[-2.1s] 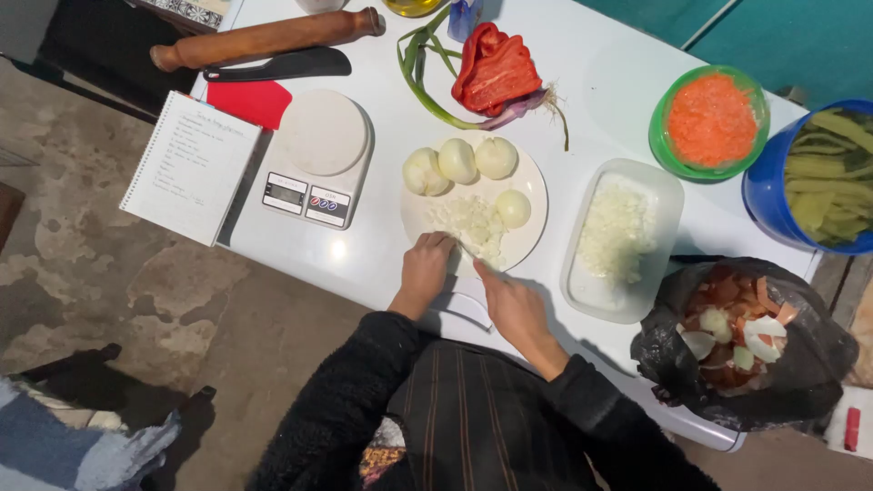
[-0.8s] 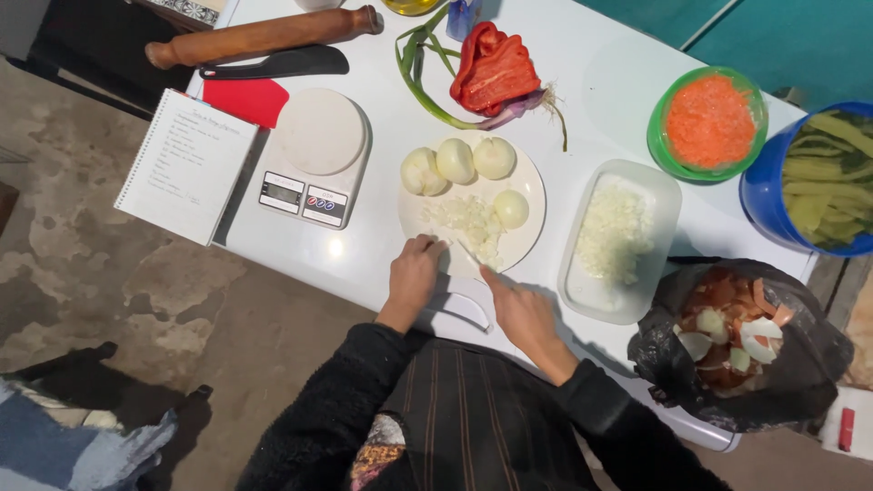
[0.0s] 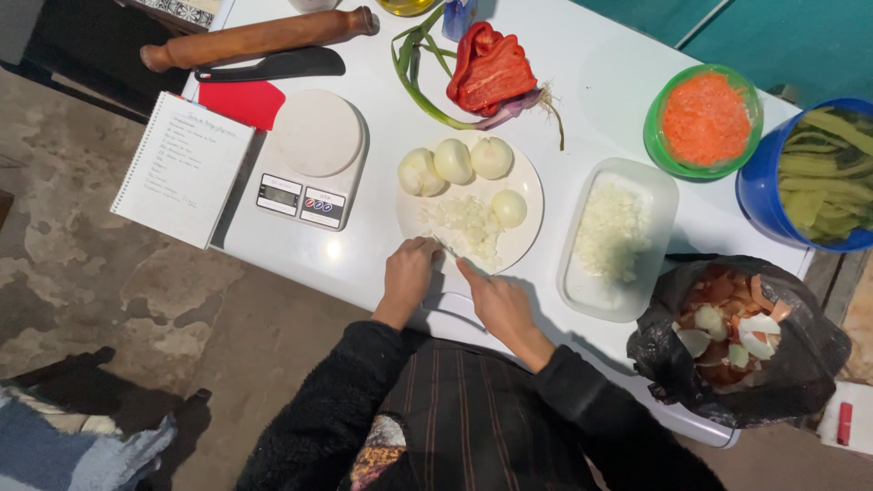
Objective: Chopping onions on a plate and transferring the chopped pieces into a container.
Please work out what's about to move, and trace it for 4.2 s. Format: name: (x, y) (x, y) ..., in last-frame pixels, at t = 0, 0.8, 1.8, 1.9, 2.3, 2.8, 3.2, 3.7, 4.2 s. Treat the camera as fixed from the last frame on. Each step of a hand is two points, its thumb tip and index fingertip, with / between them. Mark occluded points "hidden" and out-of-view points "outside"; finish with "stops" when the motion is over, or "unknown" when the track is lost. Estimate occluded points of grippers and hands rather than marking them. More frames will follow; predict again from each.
small knife with blue handle: (454, 255) (461, 262) (447, 256) (448, 257) (458, 275) (441, 258) (447, 247) (495, 256) (507, 257)
pile of chopped onion: (467, 225) (467, 225) (467, 225) (467, 225) (472, 229) (477, 232) (477, 232) (483, 225) (484, 236)
left hand: (432, 255)/(436, 254) (437, 251)/(432, 248) (429, 248)/(429, 239) (429, 248)/(430, 241) (436, 245)/(445, 213) (419, 227)/(441, 200) (426, 235)/(436, 202) (460, 249)/(461, 209) (460, 256)/(470, 210)
right hand: (478, 284)/(462, 258) (483, 287)/(471, 265) (465, 279)/(452, 257) (471, 284)/(458, 261) (477, 297)/(465, 271) (469, 286)/(452, 260) (473, 282)/(456, 250) (513, 280)/(502, 255) (515, 268)/(516, 254)

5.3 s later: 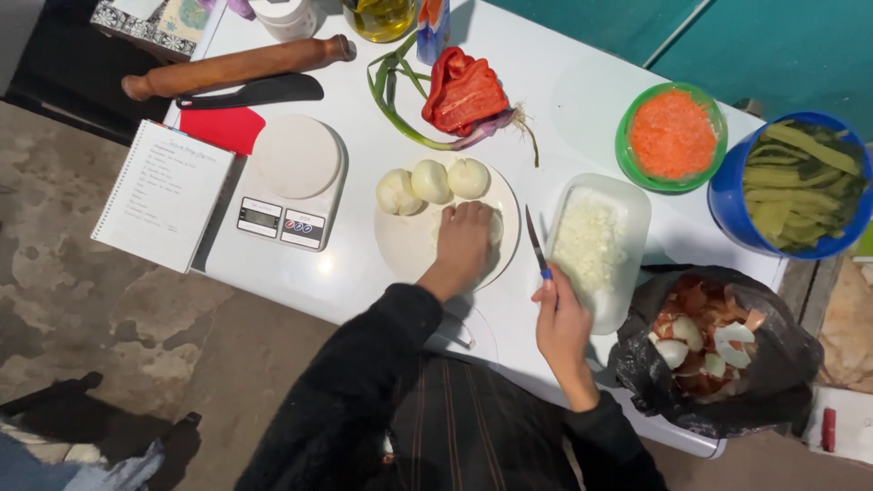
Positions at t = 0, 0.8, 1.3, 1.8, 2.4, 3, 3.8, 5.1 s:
small knife with blue handle: (539, 254) (505, 289) (505, 265) (461, 276) (459, 276) (480, 269) (454, 253) (451, 263)
peeled onion half: (486, 225) (420, 246) (413, 255) (417, 252) (419, 252) (435, 253) (441, 249) (440, 248)
pile of chopped onion: hidden (468, 246) (478, 243) (476, 236) (476, 236) (485, 234) stops
left hand: (482, 242)/(488, 212) (426, 270)/(420, 229) (471, 245)/(458, 211) (415, 256)/(426, 221) (422, 270)/(417, 242) (438, 273)/(433, 245) (446, 271)/(456, 240) (439, 266)/(428, 234)
right hand: (548, 281)/(548, 261) (522, 304)/(518, 292) (523, 274)/(507, 265) (477, 299)/(477, 289) (466, 293)/(469, 282) (485, 293)/(489, 281) (470, 287)/(464, 258) (465, 298)/(461, 269)

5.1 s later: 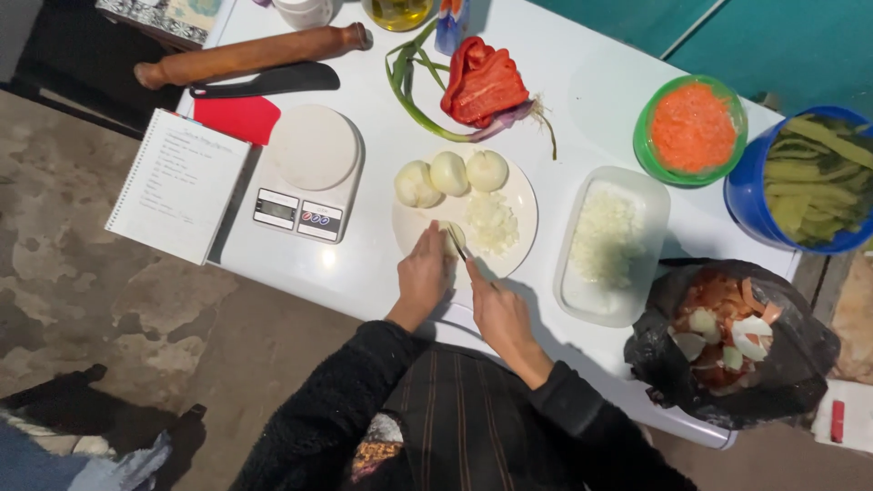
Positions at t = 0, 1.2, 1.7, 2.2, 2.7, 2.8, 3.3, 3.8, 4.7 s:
small knife with blue handle: (462, 254) (453, 244) (464, 265) (485, 255) (461, 253) (460, 252) (467, 265) (453, 245) (459, 255)
right hand: (476, 289)/(472, 260) (472, 279)/(459, 245) (492, 316)/(479, 277) (492, 276)/(495, 264) (464, 278)/(477, 281) (461, 275)/(473, 279) (479, 299)/(493, 300) (456, 268)/(470, 269) (461, 280)/(477, 281)

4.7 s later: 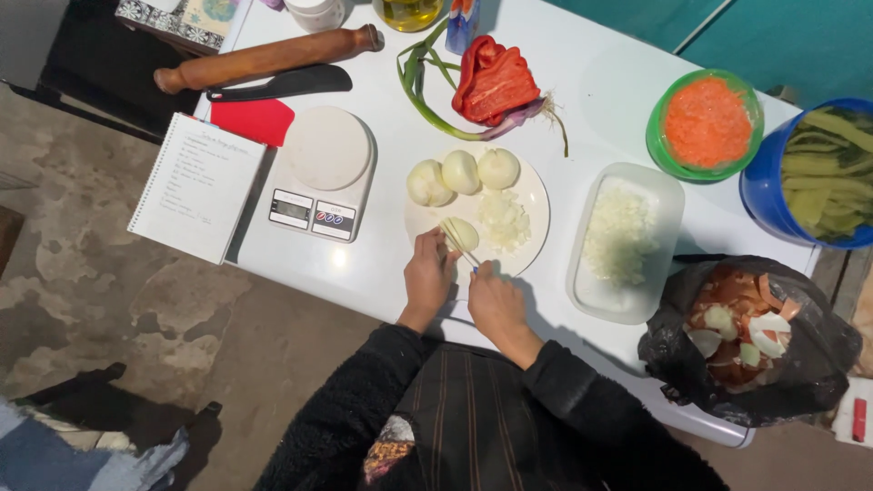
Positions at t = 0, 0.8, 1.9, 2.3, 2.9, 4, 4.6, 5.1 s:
small knife with blue handle: (467, 254) (468, 261) (490, 249) (484, 242) (485, 248) (485, 260) (476, 240) (490, 257)
left hand: (457, 254)/(440, 239) (450, 248)/(454, 224) (469, 259)/(467, 219) (476, 257)/(465, 227) (478, 255)/(463, 228) (475, 254)/(461, 227) stops
right hand: (469, 279)/(486, 279) (474, 282)/(487, 284) (504, 295)/(499, 254) (499, 288)/(493, 248) (507, 290)/(492, 250) (514, 311)/(501, 268) (494, 280)/(483, 243) (517, 311)/(505, 271)

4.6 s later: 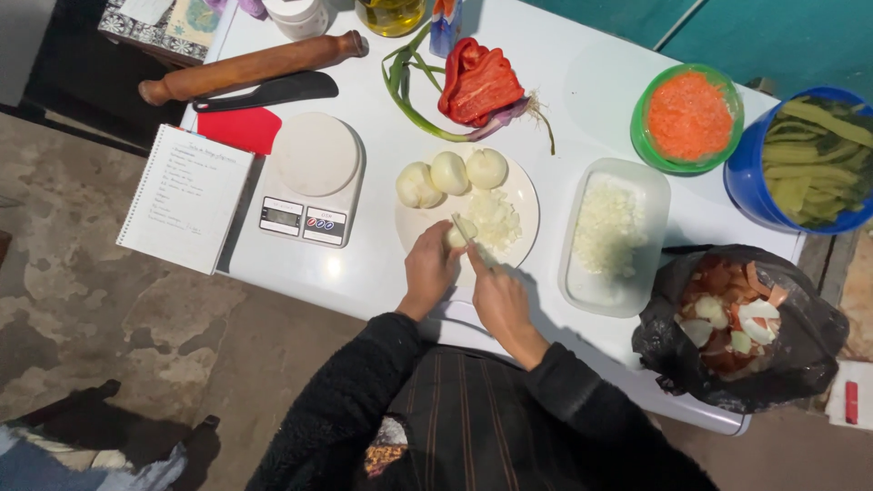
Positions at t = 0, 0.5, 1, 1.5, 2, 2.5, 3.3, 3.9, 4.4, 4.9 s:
small knife with blue handle: (467, 240) (481, 257) (467, 248) (460, 239) (468, 253) (469, 257) (465, 259) (472, 265) (455, 247) (464, 262)
left hand: (463, 250)/(447, 225) (465, 251)/(447, 225) (465, 251)/(446, 233) (458, 246)/(446, 225) (462, 251)/(446, 227) (463, 258)/(444, 230) (459, 255)/(441, 235) stops
right hand: (486, 279)/(474, 243) (510, 309)/(496, 271) (481, 288)/(469, 247) (478, 278)/(467, 240) (491, 297)/(476, 257) (470, 285)/(481, 280) (477, 289)/(485, 278) (482, 299)/(493, 283) (466, 275)/(471, 266) (483, 288)/(485, 282)

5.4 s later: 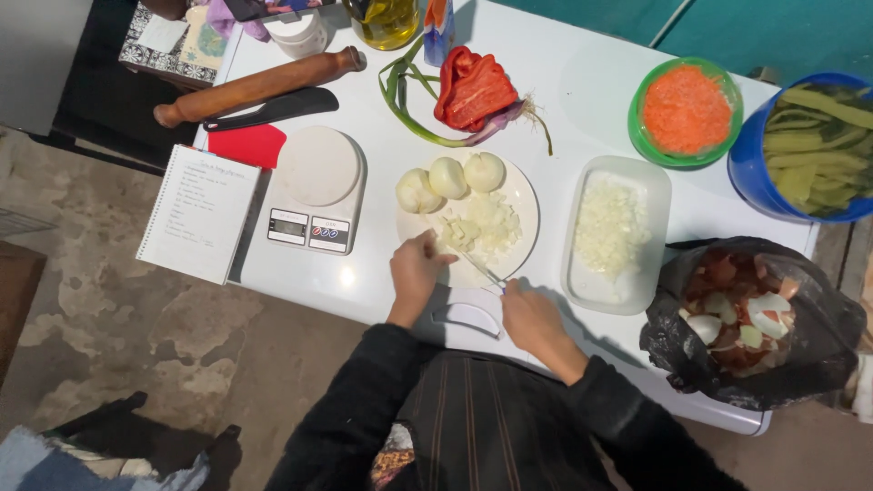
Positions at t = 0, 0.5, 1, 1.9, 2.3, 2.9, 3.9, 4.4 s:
small knife with blue handle: (488, 274) (475, 262) (527, 277) (525, 298) (528, 302) (551, 303) (592, 272) (558, 253)
round white plate: (467, 218) (467, 218) (465, 218) (474, 239) (469, 249) (550, 203) (542, 236) (546, 244)
pile of chopped onion: (486, 225) (486, 225) (486, 225) (499, 236) (497, 243) (591, 198) (621, 226) (625, 231)
left hand: (454, 262)/(433, 249) (440, 271)/(447, 246) (408, 223)/(395, 213) (420, 277)/(422, 275) (427, 300)/(427, 289) (496, 275)/(499, 248) (495, 296)/(497, 272) (495, 301)/(498, 277)
right hand: (503, 300)/(514, 292) (476, 289)/(487, 281) (527, 304)/(537, 292) (532, 318)/(535, 297) (534, 325)/(537, 304) (558, 325)/(563, 304) (589, 289)/(598, 272) (555, 269)/(561, 252)

